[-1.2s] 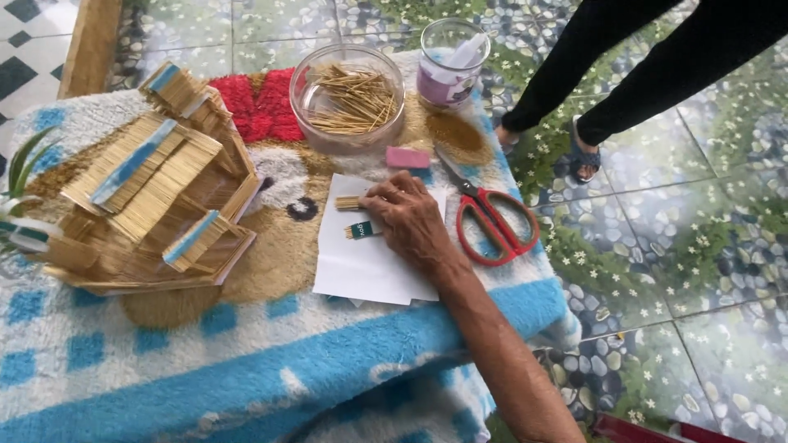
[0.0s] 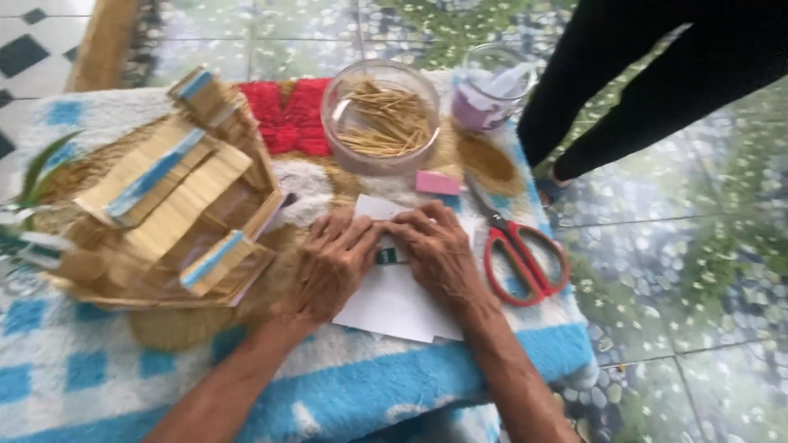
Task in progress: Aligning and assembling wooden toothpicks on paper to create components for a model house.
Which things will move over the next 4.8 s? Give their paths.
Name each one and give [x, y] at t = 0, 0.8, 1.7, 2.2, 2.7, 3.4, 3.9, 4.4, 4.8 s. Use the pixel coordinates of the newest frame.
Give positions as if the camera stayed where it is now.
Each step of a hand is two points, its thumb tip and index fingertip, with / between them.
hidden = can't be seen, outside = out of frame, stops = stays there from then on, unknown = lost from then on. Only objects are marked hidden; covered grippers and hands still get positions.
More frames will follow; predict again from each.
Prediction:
left hand: [378, 245]/[382, 227] [378, 244]/[375, 233] [374, 243]/[377, 230] [358, 229]/[374, 220] [363, 228]/[363, 216] [362, 227]/[366, 219] [362, 220]/[366, 216] [345, 222]/[362, 217] [344, 224]/[360, 220]
right hand: [399, 233]/[383, 230] [420, 230]/[396, 224] [420, 238]/[395, 230] [419, 238]/[396, 233] [417, 240]/[393, 229] [426, 234]/[400, 220] [419, 225]/[415, 222] [439, 235]/[418, 233] [430, 242]/[404, 239]

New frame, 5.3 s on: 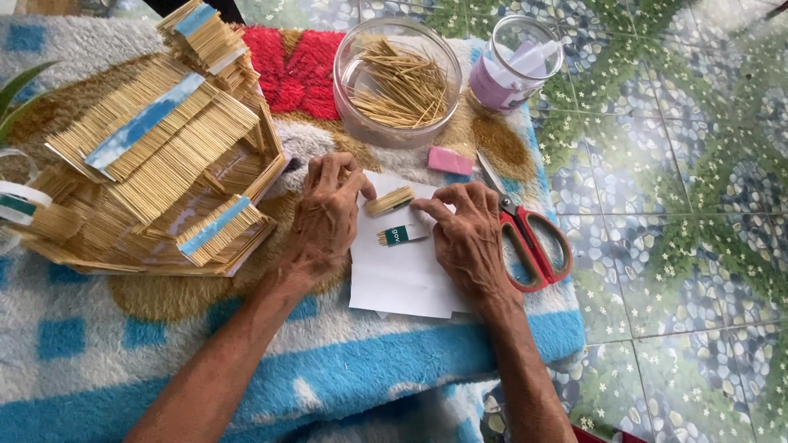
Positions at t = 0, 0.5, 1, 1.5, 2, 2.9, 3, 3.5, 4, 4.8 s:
left hand: [349, 195]/[362, 198] [353, 194]/[361, 201] [355, 198]/[367, 209] [358, 188]/[378, 167] [366, 189]/[379, 170] [358, 185]/[366, 185] [364, 189]/[369, 185] [361, 178]/[366, 172] stops
right hand: [444, 218]/[415, 206] [435, 212]/[409, 190] [424, 203]/[396, 179] [416, 193]/[396, 174] [381, 208]/[396, 178] [386, 206]/[392, 186] [387, 204]/[389, 186] [421, 119]/[430, 121] [387, 70]/[380, 88] [381, 45]/[378, 23]

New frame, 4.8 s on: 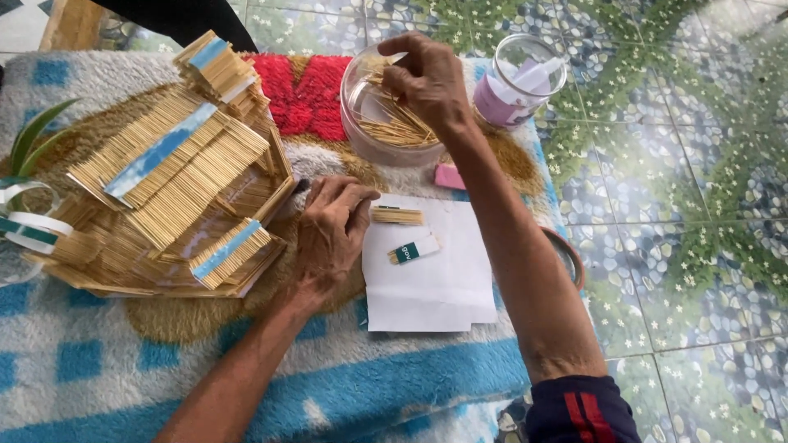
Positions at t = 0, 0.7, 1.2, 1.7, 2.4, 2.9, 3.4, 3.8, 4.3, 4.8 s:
single wooden toothpick: hidden [389, 196] [397, 206] [401, 210] [404, 213] [403, 212] hidden hidden hidden hidden
left hand: [370, 196]/[373, 193] [382, 199]/[378, 196] [372, 200]/[375, 197] [378, 215]/[381, 208] [384, 218]/[389, 211] [382, 217]/[389, 211] [385, 219]/[390, 214] [387, 216]/[391, 212] [364, 203]/[375, 197] [373, 209]/[375, 211]
right hand: [386, 69]/[383, 49] [403, 190]/[410, 184] [419, 202]/[416, 198] [416, 203]/[411, 204] [415, 209]/[408, 208] [414, 210]/[410, 208] [412, 215]/[407, 206] [404, 256]/[402, 211] [402, 250]/[403, 234] [405, 247]/[403, 236]

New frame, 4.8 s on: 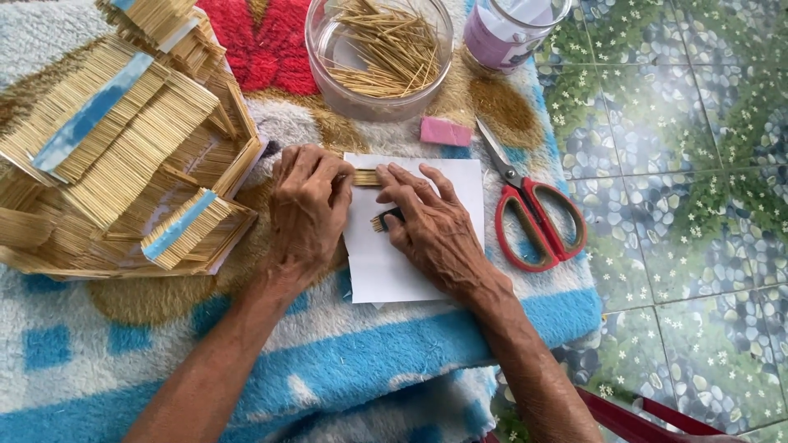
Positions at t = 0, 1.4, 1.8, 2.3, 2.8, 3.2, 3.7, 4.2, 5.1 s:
left hand: [346, 174]/[349, 176] [366, 180]/[371, 174] [368, 177]/[369, 174] [366, 177]/[368, 175] [366, 177]/[369, 173] [365, 177]/[369, 173] [369, 177]/[369, 176] [368, 185]/[377, 167] [367, 185]/[378, 165]
right hand: [382, 215]/[380, 203] [431, 198]/[410, 165] [438, 198]/[417, 162] [433, 198]/[413, 165] [434, 196]/[417, 157] [429, 200]/[412, 157] [406, 208]/[386, 173] [407, 210]/[390, 189] [404, 204]/[393, 188]

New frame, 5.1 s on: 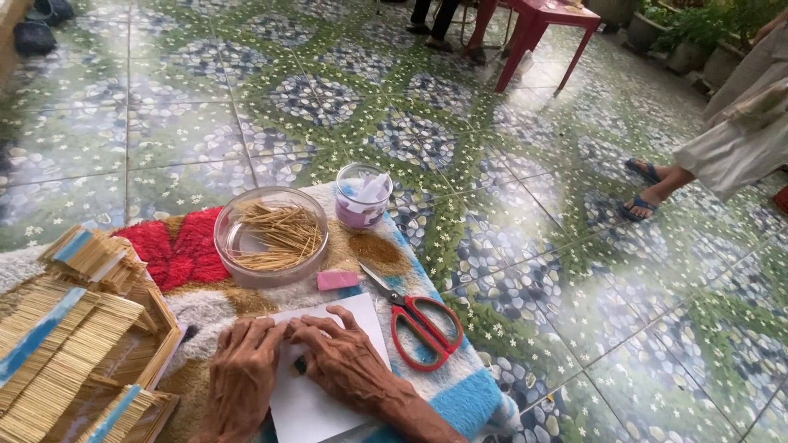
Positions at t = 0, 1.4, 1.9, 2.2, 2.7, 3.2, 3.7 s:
left hand: [280, 340]/[286, 321] [255, 344]/[266, 315] [250, 352]/[271, 333] [258, 351]/[275, 329] [266, 348]/[280, 330] [272, 344]/[282, 330] [288, 335]/[288, 330]
right hand: [308, 346]/[296, 337] [304, 347]/[303, 346] [300, 350]/[298, 345] [300, 347]/[297, 340] [303, 343]/[290, 324] [312, 343]/[296, 321] [320, 361]/[293, 325]

